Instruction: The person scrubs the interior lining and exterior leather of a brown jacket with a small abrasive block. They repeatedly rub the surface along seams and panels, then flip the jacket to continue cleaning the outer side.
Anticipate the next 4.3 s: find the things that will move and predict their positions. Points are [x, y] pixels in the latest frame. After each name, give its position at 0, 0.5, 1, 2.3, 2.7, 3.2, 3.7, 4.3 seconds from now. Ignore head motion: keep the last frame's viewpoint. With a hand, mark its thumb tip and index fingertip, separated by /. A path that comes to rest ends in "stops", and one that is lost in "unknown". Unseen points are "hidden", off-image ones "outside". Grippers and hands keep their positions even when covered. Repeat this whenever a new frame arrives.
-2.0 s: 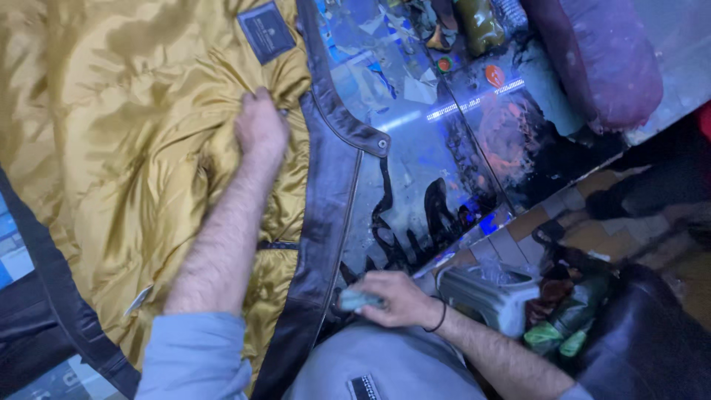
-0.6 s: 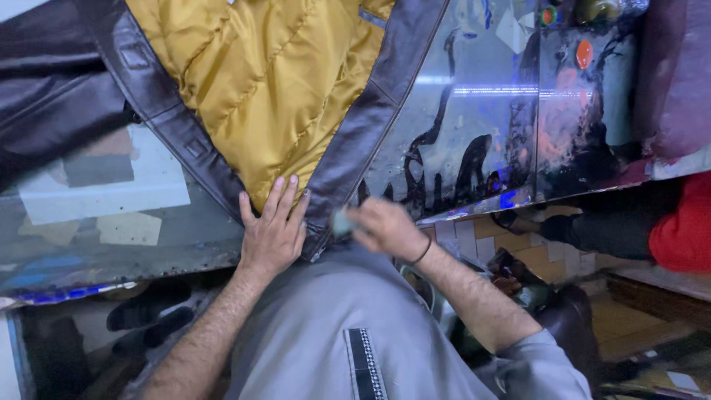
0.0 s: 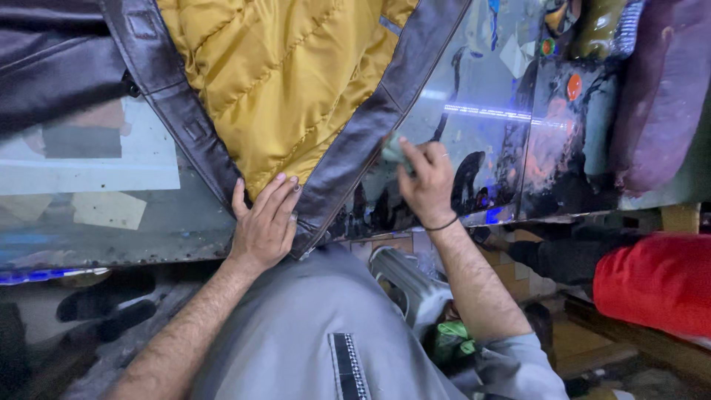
brown leather jacket with gold lining: [261, 67] [258, 59] [253, 50] [244, 58] [248, 62] [234, 22] outside outside
small grey-green and orange sponge block: [396, 150] [404, 122] [393, 114] [308, 193] [332, 215] [386, 107] [337, 166] [348, 207]
left hand: [292, 215]/[298, 189] [319, 200]/[334, 177] [319, 125]/[346, 88] [278, 177]/[299, 141] [279, 178]/[300, 142] [274, 179]/[293, 141] [271, 178]/[290, 140] [264, 183]/[281, 160]
right hand: [394, 174]/[390, 154] [427, 133]/[422, 113] [384, 132]/[392, 118] [323, 191]/[324, 173] [330, 233]/[332, 214] [385, 119]/[398, 104] [335, 188]/[337, 164] [336, 225]/[345, 205]

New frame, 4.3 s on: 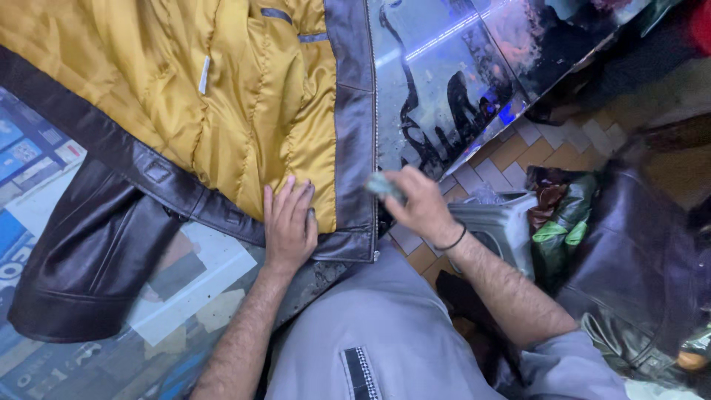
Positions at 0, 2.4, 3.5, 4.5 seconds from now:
brown leather jacket with gold lining: [183, 94] [147, 154] [213, 211] [186, 213]
small grey-green and orange sponge block: [384, 187] outside [387, 132] [388, 68]
right hand: [385, 207]/[380, 187] outside [401, 132]/[389, 117] [399, 62]/[388, 47]

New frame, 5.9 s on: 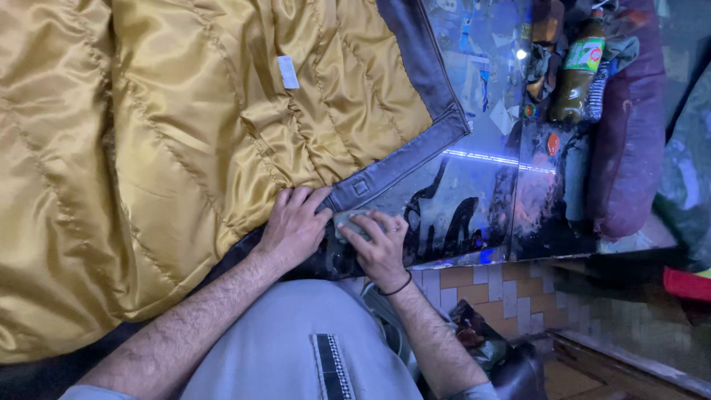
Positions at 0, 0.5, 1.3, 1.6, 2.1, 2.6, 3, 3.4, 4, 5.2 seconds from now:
brown leather jacket with gold lining: [178, 144] [206, 132] [238, 112] [232, 117] [237, 116] [239, 118] [241, 115] [235, 113] [229, 132] [223, 109]
small grey-green and orange sponge block: [351, 223] [416, 185] [496, 139] [403, 188] [437, 167] [474, 137] [475, 149] [454, 138] [426, 156] [394, 175]
left hand: [322, 229]/[327, 215] [321, 238]/[325, 219] [315, 238]/[319, 224] [315, 236]/[320, 223] [316, 237]/[320, 224] [317, 236]/[320, 225] [327, 235]/[335, 215] [371, 190]/[383, 171] [338, 176]/[354, 158] [323, 175]/[340, 157]
right hand: [376, 228]/[362, 215] [417, 199]/[408, 185] [493, 142]/[503, 134] [402, 190]/[408, 189] [438, 171]/[445, 164] [473, 144]/[483, 132] [480, 153]/[491, 142] [455, 143]/[463, 134] [406, 171]/[413, 157] [406, 191]/[403, 170]

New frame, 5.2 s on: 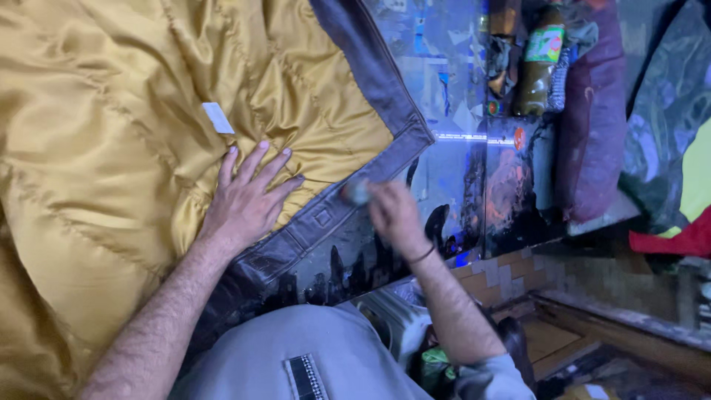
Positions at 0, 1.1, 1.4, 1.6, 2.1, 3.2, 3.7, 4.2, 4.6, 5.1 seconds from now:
brown leather jacket with gold lining: [156, 150] [223, 112] [200, 74] [188, 70] [273, 95] [93, 118] [61, 89] [117, 163] [178, 95] [199, 70]
small grey-green and orange sponge block: [358, 192] [501, 211] [522, 176] [503, 193] [519, 187] [409, 134] [393, 39] outside [494, 48] [432, 168]
left hand: [282, 203]/[298, 181] [348, 99]/[332, 94] [356, 90]/[345, 93] [350, 109]/[329, 115] [372, 37]/[368, 48] [147, 297]/[126, 276] [84, 318]/[37, 263] [275, 316]/[294, 267] [363, 221]/[365, 186] [391, 129]/[385, 81]
right hand: [372, 206]/[366, 187] [501, 212]/[511, 203] [518, 179]/[531, 174] [503, 191]/[513, 185] [520, 198]/[520, 185] [422, 141]/[423, 120] [392, 33]/[399, 21] outside [501, 47]/[508, 28] [440, 170]/[439, 155]

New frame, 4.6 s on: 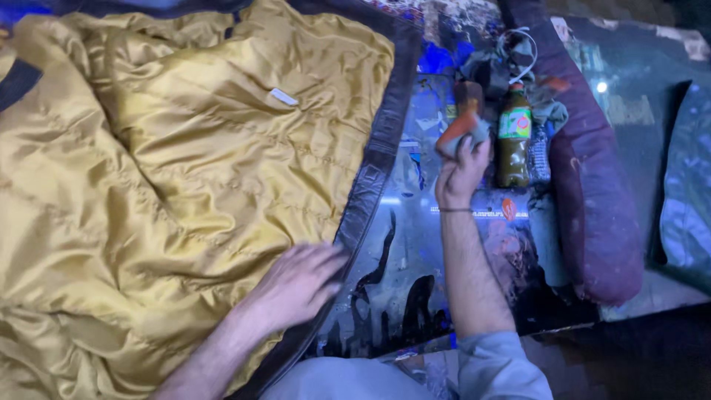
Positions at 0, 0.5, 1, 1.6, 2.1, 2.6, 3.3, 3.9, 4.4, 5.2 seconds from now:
brown leather jacket with gold lining: [183, 183] [208, 166] [210, 183] [202, 209] [191, 216] [161, 270] [149, 311] [136, 336] [134, 334] [152, 319]
small grey-green and orange sponge block: [462, 133] [425, 242] [411, 167] [388, 228] [366, 290] [336, 329] [304, 392] outside outside [331, 352]
left hand: [335, 290]/[341, 256] [380, 206]/[373, 165] [367, 193]/[375, 170] [373, 195]/[381, 165] [371, 191]/[382, 162] outside/[278, 394] outside/[253, 387] outside outside outside
right hand: [467, 132]/[473, 117] [432, 244]/[432, 229] [413, 172]/[419, 156] [393, 242]/[392, 223] [366, 301]/[367, 282] [346, 337]/[343, 321] outside/[308, 388] outside outside [336, 374]/[319, 363]

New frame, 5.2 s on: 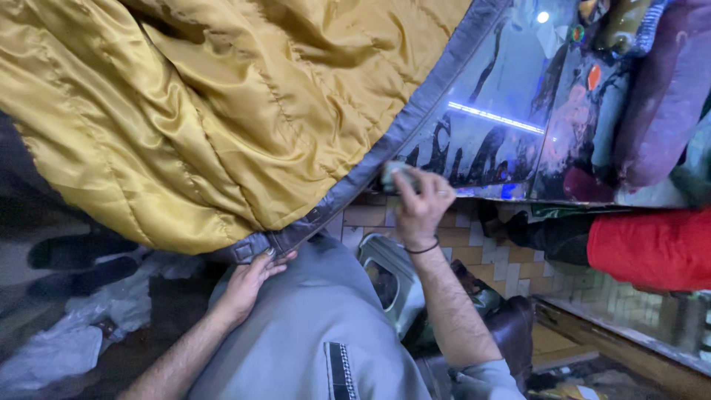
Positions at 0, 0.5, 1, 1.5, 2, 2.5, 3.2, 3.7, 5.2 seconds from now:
brown leather jacket with gold lining: [217, 94] [227, 79] [249, 63] [270, 45] [294, 22] [287, 20] [280, 21] [275, 19] [239, 28]
small grey-green and orange sponge block: [397, 177] [405, 157] [402, 147] [476, 49] [497, 17] outside outside outside [364, 184]
left hand: [268, 249]/[289, 245] [259, 244]/[274, 237] [251, 240]/[259, 229] [276, 251]/[287, 253] [436, 144]/[439, 129] [439, 92]/[434, 60] [401, 89]/[412, 65] [396, 85]/[405, 62] [365, 115]/[379, 89]
right hand: [395, 199]/[385, 184] [413, 172]/[402, 158] [428, 140]/[415, 129] [483, 71]/[471, 53] [520, 22]/outside outside outside outside [371, 178]/[379, 166]

